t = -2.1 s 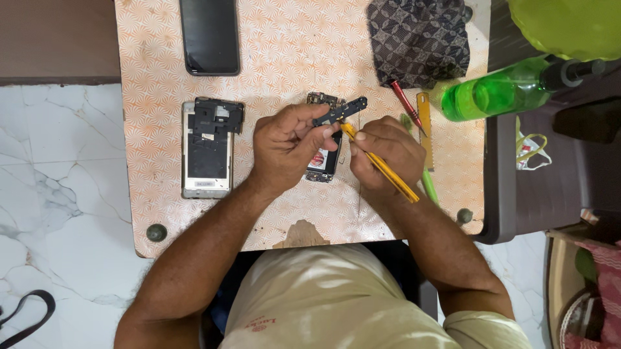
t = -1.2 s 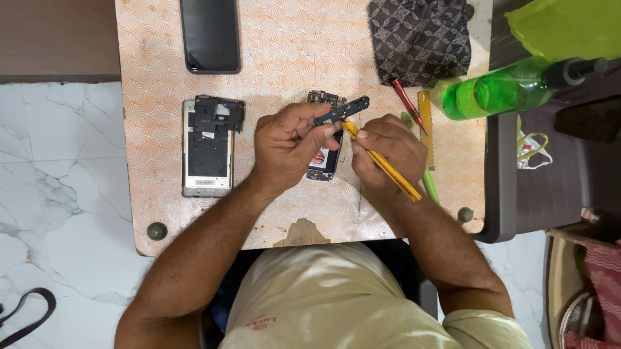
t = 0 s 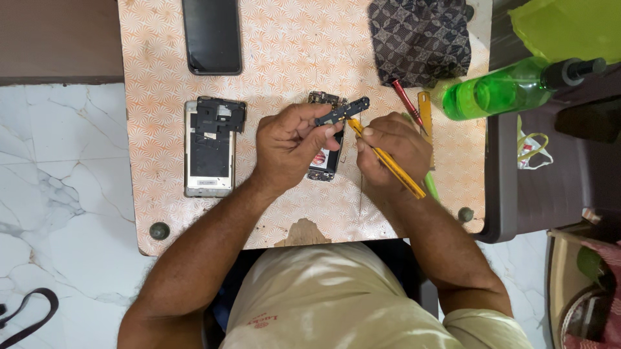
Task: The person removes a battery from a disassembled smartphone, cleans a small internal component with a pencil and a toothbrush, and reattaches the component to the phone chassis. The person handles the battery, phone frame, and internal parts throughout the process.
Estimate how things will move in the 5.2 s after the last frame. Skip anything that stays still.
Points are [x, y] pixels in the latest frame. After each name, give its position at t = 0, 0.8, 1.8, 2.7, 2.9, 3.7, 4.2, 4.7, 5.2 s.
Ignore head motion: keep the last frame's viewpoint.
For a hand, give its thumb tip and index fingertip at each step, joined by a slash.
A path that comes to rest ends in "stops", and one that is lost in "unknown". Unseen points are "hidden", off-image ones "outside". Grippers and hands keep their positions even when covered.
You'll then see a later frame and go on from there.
small black phone component: [343, 111] [342, 113] [343, 112] [350, 121] [350, 123] [355, 126] [357, 123] [353, 125] [346, 125]
yellow pencil-like craft knife: [386, 159] [384, 161] [384, 161] [409, 132] [412, 134] [410, 128] [414, 132] [408, 134] [403, 132]
left hand: [329, 129]/[330, 108] [328, 129]/[330, 109] [329, 129]/[331, 108] [334, 138]/[338, 114] [334, 140]/[337, 115] [337, 140]/[343, 116] [338, 138]/[335, 124] [337, 135]/[334, 120] [335, 126]/[332, 122]
right hand: [360, 136]/[367, 130] [361, 137]/[366, 132] [357, 141]/[363, 136] [375, 124]/[393, 105] [379, 125]/[395, 107] [378, 124]/[393, 103] [376, 123]/[397, 102] [370, 127]/[390, 105] [367, 125]/[384, 105]

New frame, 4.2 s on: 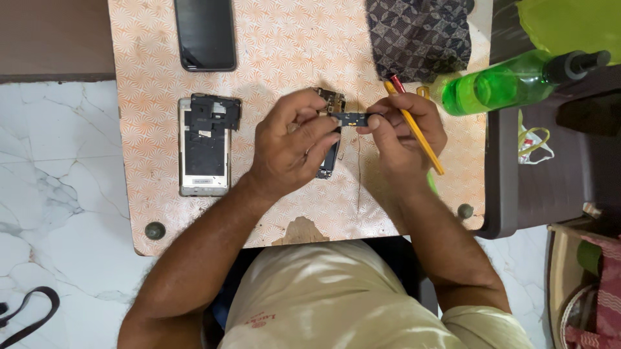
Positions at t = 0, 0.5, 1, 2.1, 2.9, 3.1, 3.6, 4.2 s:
small black phone component: [356, 119] [352, 122] [345, 121] [352, 109] [355, 115] [351, 115] [345, 108] [348, 110]
left hand: [336, 135]/[333, 120] [335, 132]/[332, 116] [333, 123]/[330, 119] [181, 134]/[178, 131] [337, 131]/[343, 99] [337, 129]/[337, 105] [324, 115]/[325, 96] [328, 120]/[325, 98]
right hand: [375, 119]/[396, 98] [369, 123]/[389, 101] [366, 122]/[383, 101] [376, 101]/[393, 89] [379, 113]/[397, 90] [374, 115]/[393, 92] stops

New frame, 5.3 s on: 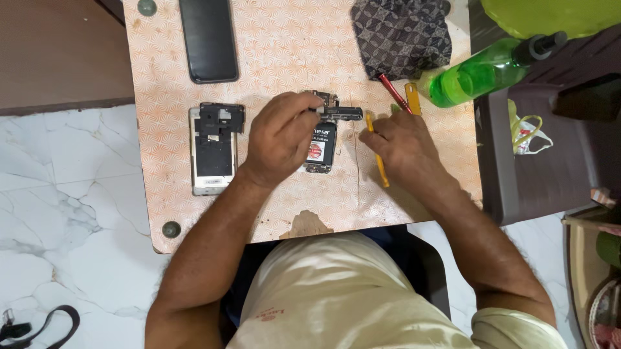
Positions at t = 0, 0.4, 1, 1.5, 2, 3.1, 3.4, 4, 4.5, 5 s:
small black phone component: [337, 113] [340, 126] [345, 128] [345, 139] [319, 113] [312, 123] [315, 125] [320, 134] [325, 136] [317, 125]
yellow pencil-like craft knife: [376, 149] [376, 137] stops
green toothbrush: [421, 153] [421, 153] [421, 153] [421, 153] [421, 153] [366, 144] [367, 133] [370, 131] [371, 127] [365, 144]
left hand: [315, 120]/[315, 119] [319, 129]/[315, 131] [337, 136]/[323, 116] [338, 143]/[340, 131] [326, 129]/[322, 99] [312, 133]/[316, 112] [312, 136]/[322, 114] [314, 141]/[330, 106] [320, 144]/[339, 117] [315, 136]/[327, 101]
right hand: [377, 146]/[363, 135] [358, 152]/[374, 111] [355, 142]/[366, 120] [340, 153]/[348, 132] [425, 132]/[429, 124] [374, 155]/[375, 151] [370, 148]/[371, 145] [378, 146]/[377, 142] [381, 136]/[378, 132] [375, 156]/[373, 150]

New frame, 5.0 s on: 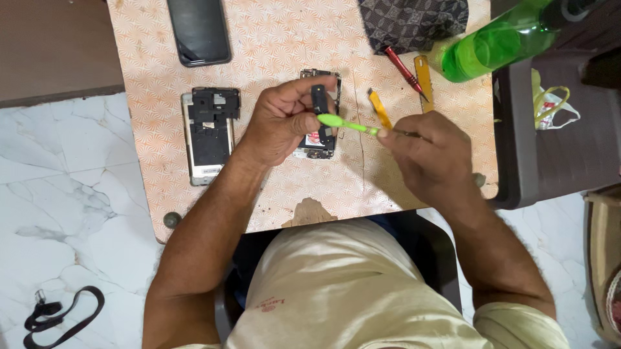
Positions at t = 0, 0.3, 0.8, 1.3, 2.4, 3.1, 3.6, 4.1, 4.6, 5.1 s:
small black phone component: [321, 111] [317, 103] [315, 99] [326, 121] [330, 126] [323, 113] [309, 101] [317, 106] [301, 99] [320, 99]
green toothbrush: [373, 131] [372, 137] [368, 141] [369, 130] [374, 120] [371, 129] [365, 133] [364, 125] [383, 109] [358, 117]
left hand: [318, 123]/[331, 83] [313, 119]/[324, 77] [313, 114]/[322, 72] [318, 130]/[336, 94] [324, 133]/[342, 100] [318, 121]/[331, 82] [307, 113]/[318, 72] [310, 116]/[323, 78] [307, 90]/[310, 94] [329, 111]/[342, 93]
right hand: [386, 142]/[383, 136] [383, 147]/[381, 142] [381, 153]/[380, 146] [381, 136]/[384, 136] [389, 126]/[386, 122] [379, 137]/[383, 137] [375, 144]/[373, 142] [377, 136]/[372, 130] [395, 122]/[392, 116] [380, 121]/[374, 120]

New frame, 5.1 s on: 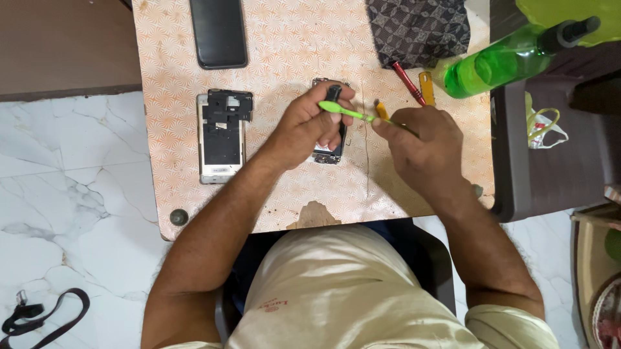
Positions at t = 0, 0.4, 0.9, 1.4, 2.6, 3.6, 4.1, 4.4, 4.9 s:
small black phone component: [331, 101] [329, 107] [331, 110] [309, 91] [309, 93] [307, 80] [308, 83] [327, 94] [327, 95]
green toothbrush: [370, 117] [386, 110] [374, 114] [355, 127] [346, 132] [430, 117] [428, 115] [442, 131] [442, 131]
left hand: [339, 112]/[352, 96] [335, 118]/[353, 90] [335, 118]/[356, 91] [310, 88]/[327, 85] [308, 82]/[329, 81] [308, 76]/[326, 69] [308, 86]/[314, 88] [321, 98]/[324, 100] [332, 103]/[334, 101]
right hand: [387, 124]/[383, 123] [394, 117]/[396, 119] [390, 117]/[387, 113] [369, 134]/[366, 132] [366, 133]/[356, 131] [437, 133]/[441, 124] [408, 131]/[408, 128] [335, 109]/[358, 67] [336, 96]/[337, 85]

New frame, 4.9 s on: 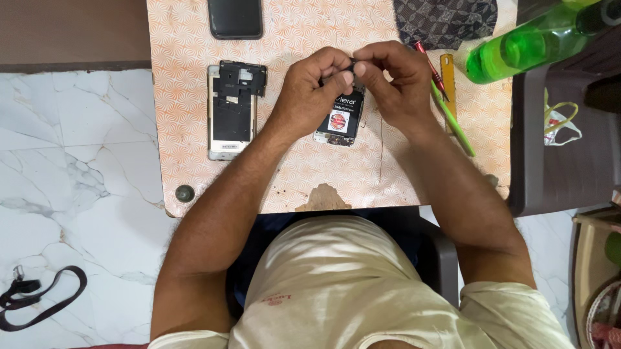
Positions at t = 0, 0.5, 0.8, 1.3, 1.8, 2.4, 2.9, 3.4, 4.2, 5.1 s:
small black phone component: [349, 67] [367, 59] stops
left hand: [353, 75]/[356, 73] [360, 71]/[363, 50] [359, 66]/[363, 48] [357, 63]/[361, 41] [358, 66]/[357, 42] [350, 67]/[357, 39] [359, 66]/[358, 43] [358, 67]/[358, 42] stops
right hand: [358, 68]/[360, 56] [397, 45]/[398, 42] [388, 56]/[390, 42] [373, 67]/[379, 42] [377, 66]/[383, 43] [375, 68]/[380, 44] [374, 69]/[379, 46] stops

